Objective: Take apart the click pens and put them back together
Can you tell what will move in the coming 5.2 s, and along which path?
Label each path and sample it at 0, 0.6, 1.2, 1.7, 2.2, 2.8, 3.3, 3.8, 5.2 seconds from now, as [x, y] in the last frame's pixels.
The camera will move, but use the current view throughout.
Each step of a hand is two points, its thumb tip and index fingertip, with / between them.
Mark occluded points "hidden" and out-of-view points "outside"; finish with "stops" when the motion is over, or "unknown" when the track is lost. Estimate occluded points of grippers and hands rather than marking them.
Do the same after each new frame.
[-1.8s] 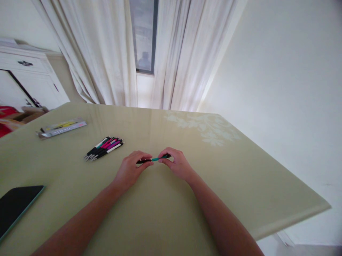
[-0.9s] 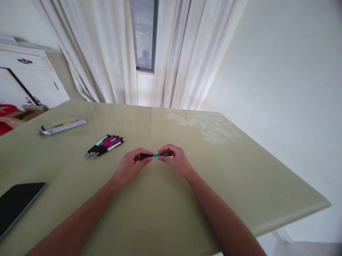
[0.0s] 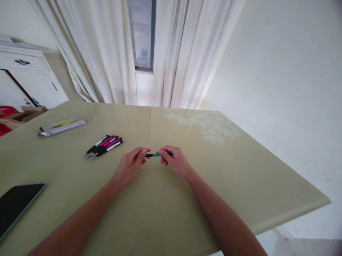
green and black click pen: [156, 155] [157, 153] [158, 152] [159, 151] [159, 152] [160, 152] [160, 152] [159, 152] [183, 140]
left hand: [148, 152]/[151, 152] [149, 154]/[147, 151] [146, 149]/[147, 154] [148, 152]/[149, 155] [149, 154]/[148, 152] [148, 152]/[149, 159] [150, 156]/[149, 155] [149, 153]/[151, 159] [120, 148]/[118, 141]
right hand: [158, 151]/[158, 158] [161, 149]/[161, 156] [162, 147]/[161, 154] [163, 147]/[161, 152] [163, 147]/[161, 152] [163, 146]/[161, 152] [163, 146]/[163, 152] [163, 146]/[163, 149] [182, 140]/[183, 143]

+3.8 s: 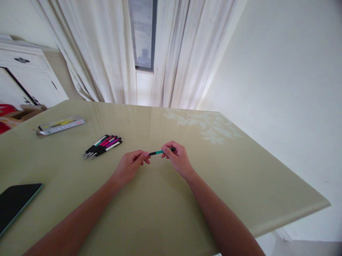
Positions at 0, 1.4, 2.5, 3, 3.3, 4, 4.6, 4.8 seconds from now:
green and black click pen: [158, 152] [183, 140] [189, 146] stops
white click pen barrel: [113, 145] [118, 143] [158, 149] [158, 150] [157, 152] [156, 155] [158, 152] [164, 145]
black pen grip section with silver tip: [100, 152] hidden [146, 151] [146, 151] [145, 154] [148, 157] [146, 154] hidden
left hand: [149, 153]/[150, 160] [119, 147]/[117, 141] [145, 152]/[144, 151] [145, 152]/[143, 155] [147, 154]/[146, 157] [149, 157]/[148, 160] [144, 154]/[147, 155] [139, 151]/[141, 151]
right hand: [162, 146]/[163, 150] [182, 141]/[182, 143] [164, 148]/[164, 154] [163, 149]/[163, 154] [162, 149]/[162, 154] [161, 151]/[160, 155] [163, 148]/[163, 151] [169, 144]/[168, 146]

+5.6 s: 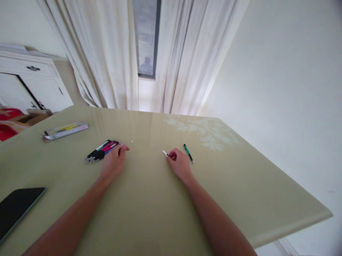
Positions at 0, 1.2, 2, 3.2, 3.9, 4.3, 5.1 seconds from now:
white click pen barrel: [166, 154] [157, 160] [153, 160] [172, 151] stops
tiny white click mechanism piece: [132, 141] [148, 158] [149, 158] hidden hidden hidden hidden
left hand: [126, 145]/[128, 149] [147, 158]/[147, 159] [147, 159]/[151, 158] [145, 159]/[147, 161] [149, 160]/[149, 162] [149, 158]/[151, 160] [151, 161]/[153, 162]
right hand: [169, 157]/[170, 157] [157, 161]/[155, 160] [157, 162]/[154, 161] [175, 154]/[175, 154] [166, 152]/[167, 154] [162, 158]/[162, 159] [153, 164]/[154, 164]

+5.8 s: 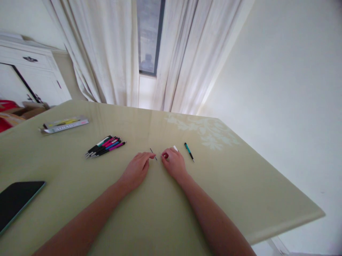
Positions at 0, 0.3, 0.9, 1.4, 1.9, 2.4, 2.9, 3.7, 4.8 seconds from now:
black pen grip section with silver tip: hidden hidden [152, 161] [167, 151] stops
thin ink refill: [153, 154] [153, 154] [153, 154] [153, 154] [153, 154] [153, 154] [153, 154] hidden [144, 153]
left hand: [149, 159]/[156, 157] [148, 160]/[155, 157] [147, 152]/[151, 149] [146, 151]/[151, 153] [156, 163]/[152, 171] [156, 175]/[152, 181] [154, 168]/[160, 159] [146, 150]/[147, 148] [136, 144]/[134, 146]
right hand: [164, 156]/[163, 156] [163, 156]/[163, 157] [152, 164]/[152, 164] [173, 154]/[173, 156] [168, 157]/[169, 158] [158, 168]/[158, 169] [163, 158]/[158, 155] [162, 160]/[160, 161] [158, 163]/[156, 163]

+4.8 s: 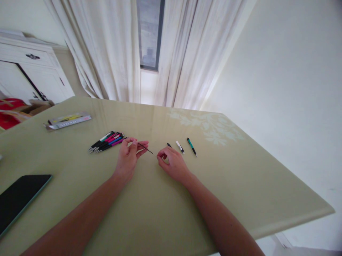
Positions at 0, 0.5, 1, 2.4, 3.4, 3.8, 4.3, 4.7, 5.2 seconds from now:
white click pen barrel: [180, 146] [180, 146] [180, 146] [180, 146] [165, 147] [166, 148] [166, 152] [162, 154] [161, 155]
black pen grip section with silver tip: [169, 145] [169, 145] [169, 145] [155, 150] [144, 154] [143, 153] [144, 153] [148, 154] [148, 155]
thin ink refill: [145, 148] [147, 148] [153, 150] [148, 146] [155, 149] [154, 148] [154, 152] hidden hidden
left hand: [138, 139]/[136, 141] [139, 140]/[137, 142] [155, 149]/[152, 149] [148, 145]/[145, 144] [153, 150]/[155, 151] [151, 149]/[153, 150] [153, 151]/[155, 152] [156, 154]/[156, 152] [157, 156]/[155, 155]
right hand: [160, 158]/[159, 158] [160, 158]/[159, 158] [160, 155]/[160, 155] [160, 155]/[158, 153] [168, 149]/[165, 146] [169, 150]/[166, 147] [170, 154]/[165, 152] [165, 155]/[163, 152] [163, 155]/[162, 153]

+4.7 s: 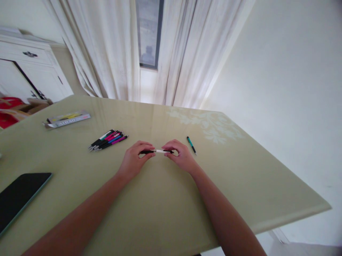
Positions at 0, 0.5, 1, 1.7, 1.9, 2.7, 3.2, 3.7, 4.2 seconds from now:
white click pen barrel: [162, 151] [161, 152] [161, 152] [164, 148] [164, 147] [166, 147] [166, 147] [149, 155] [153, 152]
black pen grip section with silver tip: [148, 151] [148, 153] [148, 152] [153, 147] [153, 147] [155, 147] [154, 146] [145, 145] [146, 144]
left hand: [156, 153]/[156, 150] [157, 154]/[155, 153] [156, 153]/[155, 150] [152, 147]/[151, 144] [152, 147]/[151, 145] [152, 148]/[149, 145] [151, 146]/[150, 147] [144, 140]/[142, 142] [144, 140]/[143, 141]
right hand: [165, 153]/[163, 150] [163, 153]/[162, 151] [163, 149]/[162, 156] [167, 144]/[165, 151] [168, 144]/[166, 152] [170, 141]/[166, 147] [170, 141]/[166, 146] [178, 138]/[177, 143] [154, 158]/[156, 164]

